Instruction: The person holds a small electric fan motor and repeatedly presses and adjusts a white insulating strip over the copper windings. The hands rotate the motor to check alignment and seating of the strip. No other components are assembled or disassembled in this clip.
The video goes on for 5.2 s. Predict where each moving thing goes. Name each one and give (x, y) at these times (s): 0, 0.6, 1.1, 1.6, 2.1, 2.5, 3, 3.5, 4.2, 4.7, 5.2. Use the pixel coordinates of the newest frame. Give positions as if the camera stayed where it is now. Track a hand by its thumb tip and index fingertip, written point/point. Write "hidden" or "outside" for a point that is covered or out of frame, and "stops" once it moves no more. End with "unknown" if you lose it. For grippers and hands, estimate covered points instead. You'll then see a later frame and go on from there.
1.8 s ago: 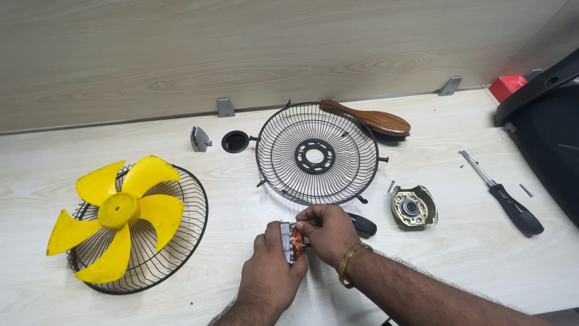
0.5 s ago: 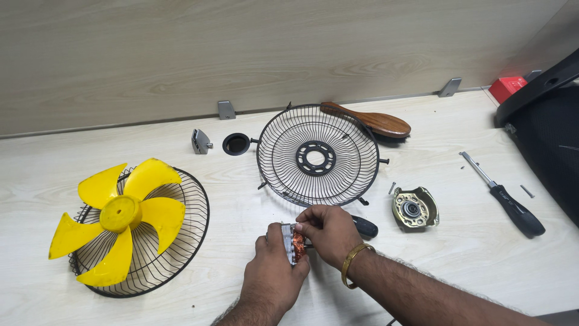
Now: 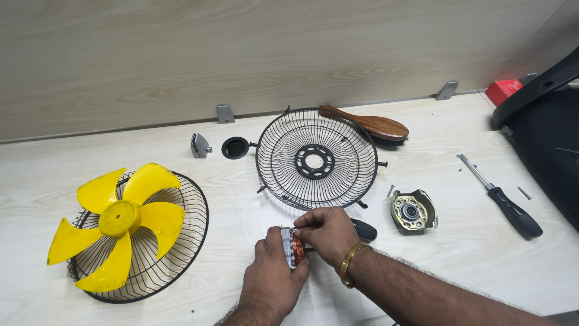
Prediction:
right hand: (299, 232)/(296, 228) (298, 232)/(300, 223) (296, 231)/(300, 223) (296, 231)/(295, 228) (300, 235)/(299, 234) (301, 234)/(297, 230) (304, 234)/(299, 231) (302, 219)/(301, 215) (298, 231)/(300, 227) stops

